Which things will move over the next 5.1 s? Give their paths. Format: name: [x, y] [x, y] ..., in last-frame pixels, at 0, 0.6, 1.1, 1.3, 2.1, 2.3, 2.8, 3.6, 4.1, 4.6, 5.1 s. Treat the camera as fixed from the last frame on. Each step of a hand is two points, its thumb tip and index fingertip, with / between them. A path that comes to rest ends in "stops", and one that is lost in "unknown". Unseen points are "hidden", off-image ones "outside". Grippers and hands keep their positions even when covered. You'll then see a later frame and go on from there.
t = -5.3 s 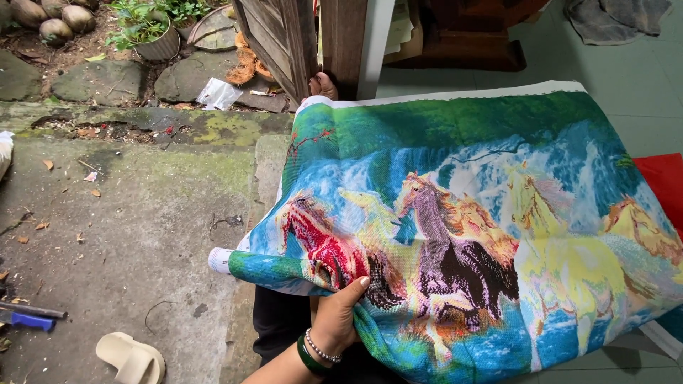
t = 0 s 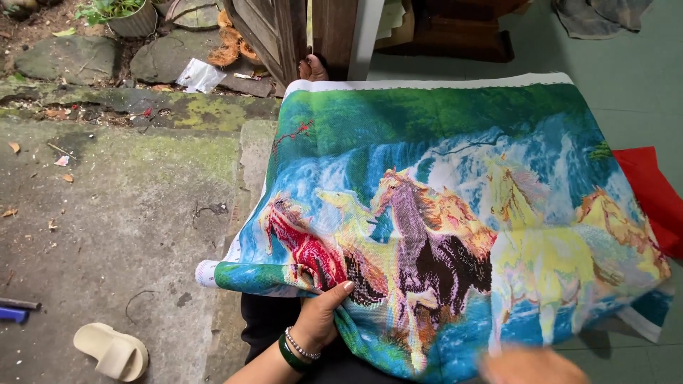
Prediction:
needle with dark thread: hidden [382, 269] [408, 286] [370, 302] [363, 296] [363, 295] [361, 294] [359, 286] stops
right hand: [487, 373]/[464, 339] [401, 256]/[398, 253] [426, 275]/[425, 263] [380, 299]/[377, 288] [372, 300]/[369, 295] [371, 300]/[369, 295] [367, 297]/[364, 293] stops

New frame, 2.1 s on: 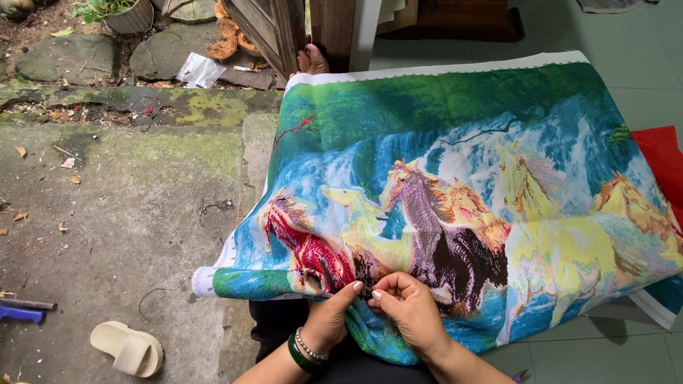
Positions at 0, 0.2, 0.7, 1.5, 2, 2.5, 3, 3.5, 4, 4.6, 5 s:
needle with dark thread: [369, 292] [369, 291] [367, 290] [365, 283] stops
left hand: [357, 288]/[355, 267] [357, 288]/[353, 266] [358, 289]/[355, 269] [356, 277]/[359, 266] stops
right hand: [378, 296]/[375, 291] [377, 295]/[375, 291] [373, 293]/[370, 289] [369, 293]/[371, 289] [370, 292]/[371, 288] [368, 292]/[369, 291] [370, 291]/[372, 291] [369, 292]/[369, 290] [371, 288]/[373, 284] stops

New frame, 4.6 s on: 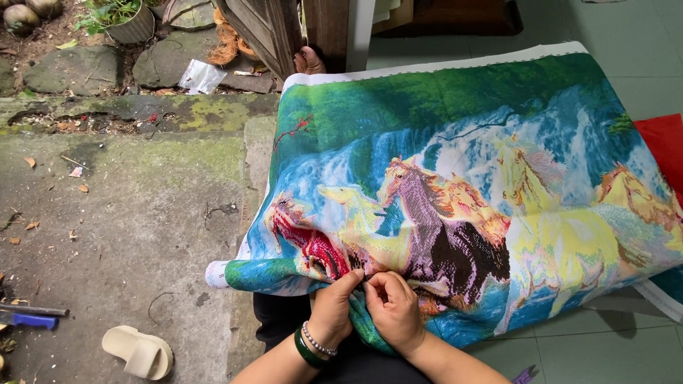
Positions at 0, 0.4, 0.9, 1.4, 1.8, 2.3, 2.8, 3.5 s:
needle with dark thread: [364, 278] [363, 277] [368, 277] [372, 261] [396, 241] [373, 266] [371, 268] [361, 279]
right hand: [369, 288]/[369, 285] [367, 285]/[370, 283] [362, 284]/[374, 262] [380, 249]/[378, 251] [440, 217]/[444, 214] [379, 280]/[373, 274] [378, 282]/[373, 277] [367, 280]/[376, 262]

